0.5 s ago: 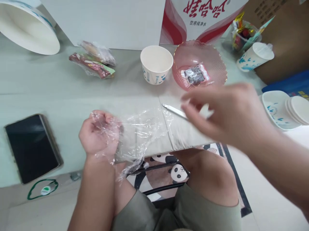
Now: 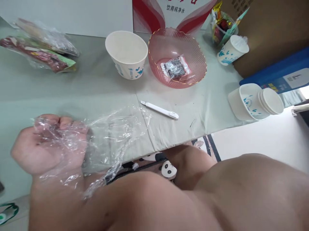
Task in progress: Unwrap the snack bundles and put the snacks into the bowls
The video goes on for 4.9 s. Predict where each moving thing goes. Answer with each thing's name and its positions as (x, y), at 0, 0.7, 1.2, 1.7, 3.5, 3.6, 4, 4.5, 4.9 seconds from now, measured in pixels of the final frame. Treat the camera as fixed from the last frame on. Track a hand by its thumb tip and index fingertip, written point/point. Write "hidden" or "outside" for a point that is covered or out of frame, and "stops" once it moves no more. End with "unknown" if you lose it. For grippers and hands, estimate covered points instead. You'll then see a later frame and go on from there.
clear plastic wrap: (103, 152) (108, 158) (122, 141) (123, 139) (116, 152) (116, 154) (130, 146) (121, 136) (110, 133)

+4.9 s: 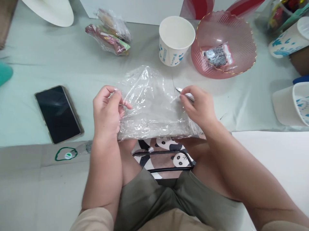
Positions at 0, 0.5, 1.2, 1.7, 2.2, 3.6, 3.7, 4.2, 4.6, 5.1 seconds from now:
clear plastic wrap: (152, 106) (156, 98) (160, 109) (159, 109) (160, 108) (161, 108) (161, 124) (166, 103) (157, 102) (167, 123)
left hand: (121, 90)/(118, 96) (109, 86)/(108, 93) (113, 93)/(95, 77) (121, 98)/(115, 95) (109, 81)/(102, 89) (69, 89)/(100, 72) (74, 84)/(117, 81) (159, 110)/(158, 109) (146, 95)/(149, 96) (150, 105)/(152, 109)
right hand: (182, 98)/(181, 96) (189, 92)/(195, 84) (202, 99)/(205, 86) (199, 100)/(198, 98) (208, 88)/(210, 98) (210, 88)/(210, 82) (204, 93)/(202, 86) (194, 88)/(186, 89) (166, 112)/(166, 110) (184, 109)/(178, 114)

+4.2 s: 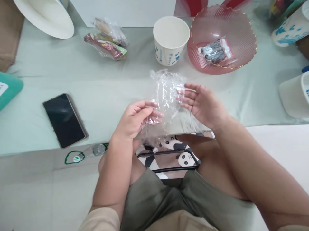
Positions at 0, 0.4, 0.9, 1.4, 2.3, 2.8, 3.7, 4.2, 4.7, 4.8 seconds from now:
clear plastic wrap: (164, 103) (156, 102) (165, 123) (164, 118) (163, 107) (164, 114) (165, 116) (163, 117) (169, 106) (168, 106)
left hand: (157, 110)/(157, 109) (144, 96)/(147, 98) (148, 106)/(151, 110) (159, 113)/(147, 90) (153, 104)/(154, 102) (146, 103)/(148, 107) (167, 121)/(169, 108) (162, 113)/(164, 105) (165, 115)/(161, 95) (164, 115)/(161, 95)
right hand: (191, 86)/(184, 88) (165, 112)/(165, 110) (181, 108)/(176, 113) (171, 111)/(177, 91) (170, 110)/(168, 108) (181, 100)/(178, 113) (164, 125)/(164, 126) (166, 117)/(167, 105) (167, 109)/(169, 112) (171, 103)/(169, 111)

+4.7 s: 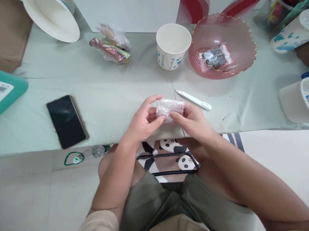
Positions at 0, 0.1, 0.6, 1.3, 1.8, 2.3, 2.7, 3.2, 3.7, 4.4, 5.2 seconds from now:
clear plastic wrap: (170, 109) (169, 109) (187, 105) (187, 96) (178, 31) (169, 49) (171, 51) (173, 52) stops
yellow snack bars: hidden hidden hidden hidden hidden hidden hidden (117, 63) (164, 87) (177, 92) (176, 94)
red and green snack bars: (110, 51) (110, 51) (110, 51) (110, 51) (110, 51) (110, 51) (110, 51) (124, 60) (170, 91) (180, 96) (178, 97)
clear plastic wrap: (110, 53) (110, 53) (110, 53) (110, 53) (110, 53) (110, 53) (110, 53) (122, 63) (167, 88) (177, 94) (176, 95)
white utility knife: (194, 100) (194, 100) (194, 100) (194, 100) (194, 100) (194, 100) (194, 100) (194, 100) (194, 100) (206, 97) (189, 108)
left hand: (167, 118)/(162, 98) (165, 118)/(162, 98) (185, 115)/(179, 105) (184, 100)/(184, 93) (163, 81)/(161, 75) (164, 86)/(165, 86) (150, 83)/(151, 82) (112, 69)/(108, 77) (172, 77)/(154, 56) (178, 91)/(180, 76) (179, 96)/(179, 85)
right hand: (168, 112)/(170, 114) (173, 106)/(170, 114) (200, 94)/(189, 112) (189, 98)/(194, 89) (189, 33)/(186, 21) (176, 51)/(172, 53) (116, 54)/(115, 46) (131, 65)/(135, 63) (178, 102)/(176, 103) (205, 94)/(202, 100) (187, 103)/(179, 88)

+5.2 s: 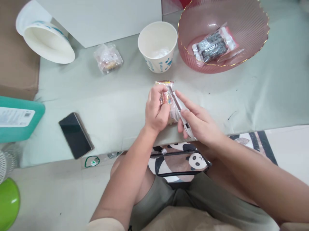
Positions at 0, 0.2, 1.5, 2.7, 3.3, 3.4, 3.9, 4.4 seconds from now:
yellow snack bars: (166, 101) (165, 100) (135, 94) (167, 96) (159, 104) (167, 114) (173, 119) (172, 117)
red and green snack bars: (170, 103) (169, 102) (141, 92) (173, 97) (166, 107) (172, 119) (176, 125) (176, 124)
clear plastic wrap: (168, 101) (166, 100) (139, 92) (168, 97) (155, 125) (158, 130) (164, 131) (169, 125)
white utility knife: (182, 114) (180, 114) (168, 126) (194, 94) stops
left hand: (169, 103)/(168, 91) (168, 102)/(165, 92) (125, 85)/(119, 82) (172, 92)/(163, 82) (163, 92)/(152, 74) (175, 105)/(169, 82) (183, 118)/(181, 92) (182, 123)/(183, 93)
right hand: (178, 110)/(171, 92) (178, 114)/(171, 94) (172, 132)/(161, 114) (184, 120)/(180, 121) (178, 129)/(180, 129) (183, 115)/(185, 107) (185, 107)/(188, 105) (194, 92)/(197, 96)

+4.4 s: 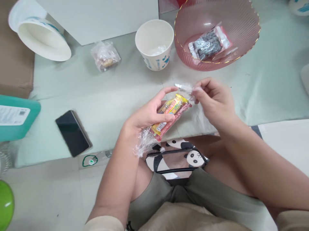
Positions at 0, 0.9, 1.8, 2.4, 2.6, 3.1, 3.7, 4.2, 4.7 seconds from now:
yellow snack bars: (169, 113) (175, 98) (174, 102) (157, 90) (159, 92) (164, 99) (162, 101) (156, 95) (155, 104)
red and green snack bars: (173, 119) (170, 90) (168, 94) (165, 92) (167, 93) (176, 95) (176, 99) (173, 95) (173, 102)
clear plastic wrap: (167, 121) (179, 97) (185, 107) (178, 103) (179, 110) (190, 101) (187, 101) (181, 90) (174, 111)
left hand: (178, 118)/(179, 90) (180, 97)/(168, 76) (180, 100)/(171, 81) (159, 83)/(167, 79) (159, 84)/(165, 84) (169, 89)/(163, 80) (148, 92)/(148, 89) (174, 119)/(171, 114) (153, 115)/(149, 124)
right hand: (190, 88)/(192, 92) (174, 102)/(183, 96) (188, 91)/(192, 99) (191, 87)/(194, 88) (189, 94)/(196, 97) (205, 86)/(210, 89) (213, 95)/(214, 75) (183, 124)/(172, 114) (190, 124)/(191, 127)

